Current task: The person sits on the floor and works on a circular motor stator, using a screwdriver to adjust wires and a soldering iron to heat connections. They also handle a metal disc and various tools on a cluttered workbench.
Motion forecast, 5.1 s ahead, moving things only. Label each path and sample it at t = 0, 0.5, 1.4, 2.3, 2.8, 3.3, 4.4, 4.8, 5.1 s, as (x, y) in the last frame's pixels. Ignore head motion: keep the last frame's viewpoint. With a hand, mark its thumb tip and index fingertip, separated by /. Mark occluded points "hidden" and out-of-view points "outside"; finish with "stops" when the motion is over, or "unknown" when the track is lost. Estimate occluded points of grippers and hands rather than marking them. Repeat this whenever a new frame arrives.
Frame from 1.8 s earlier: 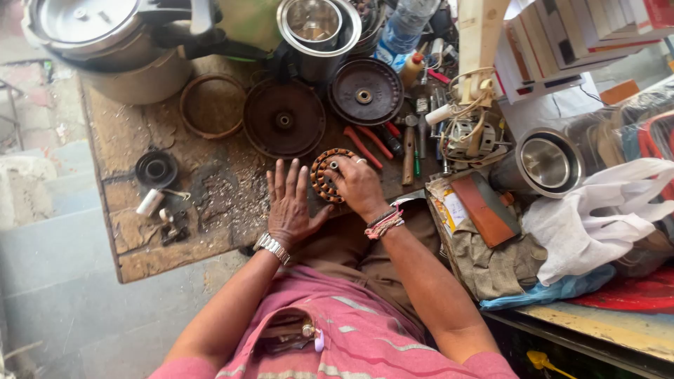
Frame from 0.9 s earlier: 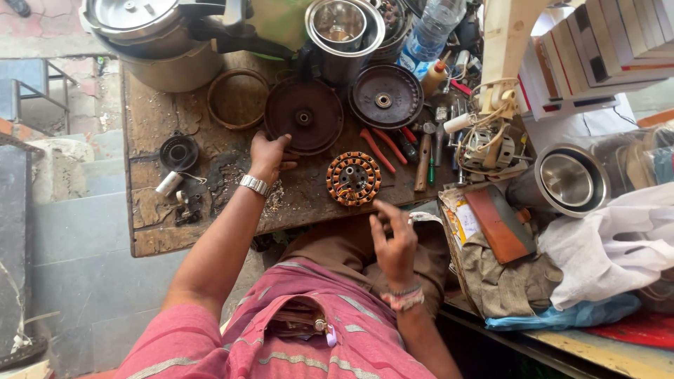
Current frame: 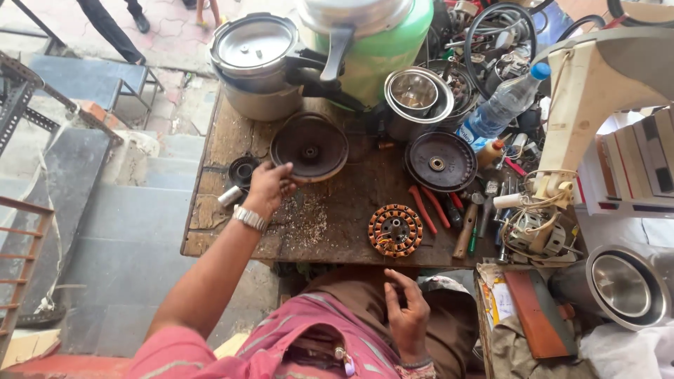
copper-wound motor stator: (395, 231) (395, 231) (395, 231) (395, 231) (395, 231) (399, 236) (391, 251) (395, 243) (400, 246)
left hand: (290, 164)/(286, 164) (296, 172)/(313, 184) (293, 147)/(345, 156) (206, 105)/(287, 84) (344, 185)/(339, 142) (393, 247)/(400, 221) (368, 273)/(373, 229) (383, 255)/(392, 227) (398, 244)/(405, 234)
right hand: (389, 286)/(391, 271) (388, 285)/(390, 273) (549, 269)/(503, 222) (411, 297)/(382, 273) (423, 293)/(404, 276) (405, 306)/(394, 291) (405, 275)/(408, 266) (383, 267)/(395, 254) (384, 258)/(393, 253)

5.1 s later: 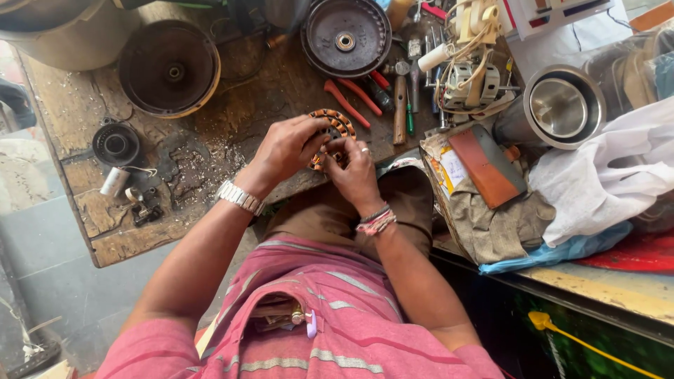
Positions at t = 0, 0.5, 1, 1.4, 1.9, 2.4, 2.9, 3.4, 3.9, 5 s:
copper-wound motor stator: (330, 139) (330, 142) (335, 142) (332, 146) (332, 133) (331, 138) (326, 136) (329, 132) (320, 143) (318, 149)
green-handled screwdriver: (410, 117) (410, 117) (410, 117) (410, 117) (410, 117) (410, 117) (410, 117) (410, 110) (424, 123) (352, 104)
left hand: (325, 139)/(327, 124) (330, 135)/(328, 122) (329, 138)/(329, 122) (327, 143)/(325, 135) (327, 135)/(320, 103) (321, 132)/(318, 129) (319, 130)/(317, 118) (321, 118)/(318, 112) (311, 89)/(314, 109) (318, 97)/(314, 116)
right hand: (322, 158)/(330, 149) (333, 152)/(344, 147) (331, 154)/(339, 144) (335, 153)/(337, 139) (328, 142)/(335, 131) (332, 144)/(339, 136) (321, 140)/(330, 135) (405, 122)/(414, 119) (416, 128)/(422, 123) (338, 101)/(348, 94)

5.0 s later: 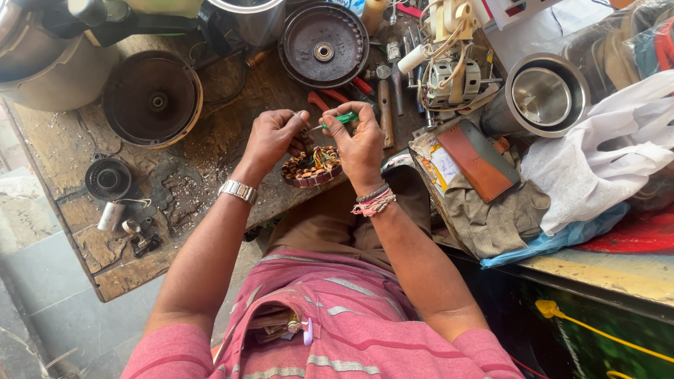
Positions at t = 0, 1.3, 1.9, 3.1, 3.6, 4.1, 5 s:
green-handled screwdriver: (338, 121) (338, 123) hidden (337, 140) (345, 131) (333, 129) (309, 137)
right hand: (326, 117)/(336, 108) (320, 121)/(336, 117) (320, 147)/(319, 142) (328, 140)/(329, 132) (334, 129)/(337, 125) (320, 128)/(323, 123) (312, 152)/(312, 142)

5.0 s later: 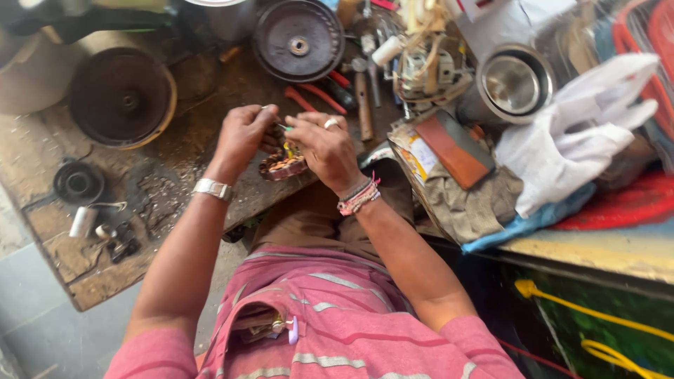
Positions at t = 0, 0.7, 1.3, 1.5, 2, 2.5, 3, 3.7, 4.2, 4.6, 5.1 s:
copper-wound motor stator: (284, 162) (301, 143) (300, 146) (298, 145) (298, 144) (299, 146) (304, 142) (302, 146) (296, 148) (293, 159) (293, 159)
green-handled screwdriver: (289, 130) (335, 120) (369, 114) stops
orange and dark leather phone case: (454, 148) (454, 148) (454, 148) (454, 148) (454, 148) (454, 148) (454, 148) (445, 136) (424, 184) (355, 178) hidden
left hand: (274, 110)/(279, 127) (296, 111)/(283, 125) (303, 127)/(295, 121) (301, 127)/(293, 123) (301, 127)/(295, 123) (300, 130)/(294, 125) (301, 138)/(296, 123) (299, 137)/(292, 127) (291, 143)/(279, 124) (293, 181)/(254, 150) (294, 180)/(260, 152)
right hand: (293, 144)/(293, 134) (368, 128)/(367, 116) (310, 147)/(314, 136) (302, 158)/(312, 145) (304, 148)/(309, 140) (307, 149)/(310, 144) (308, 152)/(314, 147) (444, 163)/(472, 128) (424, 214)/(455, 176) (357, 197)/(381, 168) (343, 146)/(348, 134)

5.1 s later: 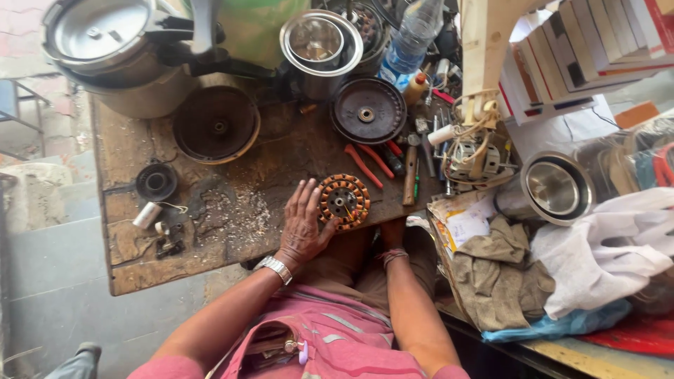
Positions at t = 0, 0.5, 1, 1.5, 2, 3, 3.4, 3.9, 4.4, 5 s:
left hand: (334, 221)/(316, 189) (330, 219)/(315, 186) (329, 216)/(315, 186) (332, 217)/(318, 187) (335, 221)/(318, 188) (345, 198)/(344, 188) (346, 193)/(345, 186) (343, 185)/(341, 179) (343, 181)/(342, 174) (335, 148)/(338, 162)
right hand: (379, 204)/(386, 194) (374, 207)/(379, 193) (385, 199)/(379, 193) (380, 188)/(374, 183) (375, 183)/(371, 178) (344, 208)/(352, 201) (345, 200)/(350, 200) (344, 199)/(352, 201) (410, 192)/(415, 184) (412, 200)/(414, 181)

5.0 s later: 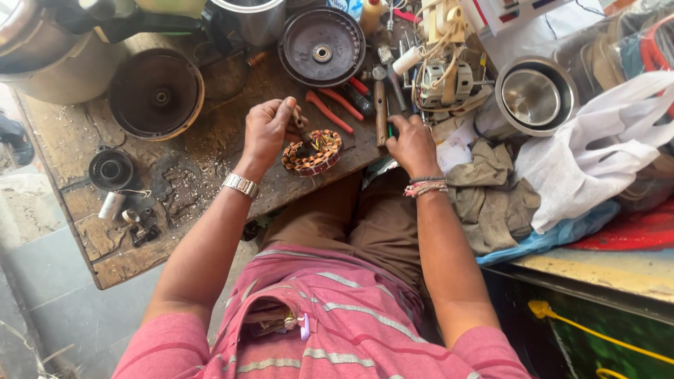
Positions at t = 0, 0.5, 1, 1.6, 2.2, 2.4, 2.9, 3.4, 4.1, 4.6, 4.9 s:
copper-wound motor stator: (312, 151) (305, 149) (315, 150) (312, 152) (311, 152) (310, 152) (311, 153) (311, 150) (311, 148) (312, 175) (310, 177)
green-handled screwdriver: (391, 126) (395, 134) (385, 133) (342, 127) (325, 117) (328, 126) (350, 120) (337, 121) (335, 124) (325, 145) (316, 146)
left hand: (291, 97)/(298, 112) (281, 93)/(290, 108) (316, 150)/(313, 134) (318, 162)/(315, 147) (319, 162)/(315, 146) (317, 162)/(314, 147) (321, 159)/(316, 146) (320, 159)/(316, 143) (322, 157)/(317, 144) (312, 136)/(303, 136) (313, 138)/(307, 141)
right hand: (392, 138)/(391, 116) (395, 144)/(398, 124) (391, 131)/(392, 124) (353, 121)/(358, 113) (325, 115)/(331, 109) (333, 110)/(332, 116) (363, 106)/(361, 108) (347, 104)/(349, 106) (339, 129)/(351, 116) (328, 150)/(332, 140) (320, 151)/(320, 140)

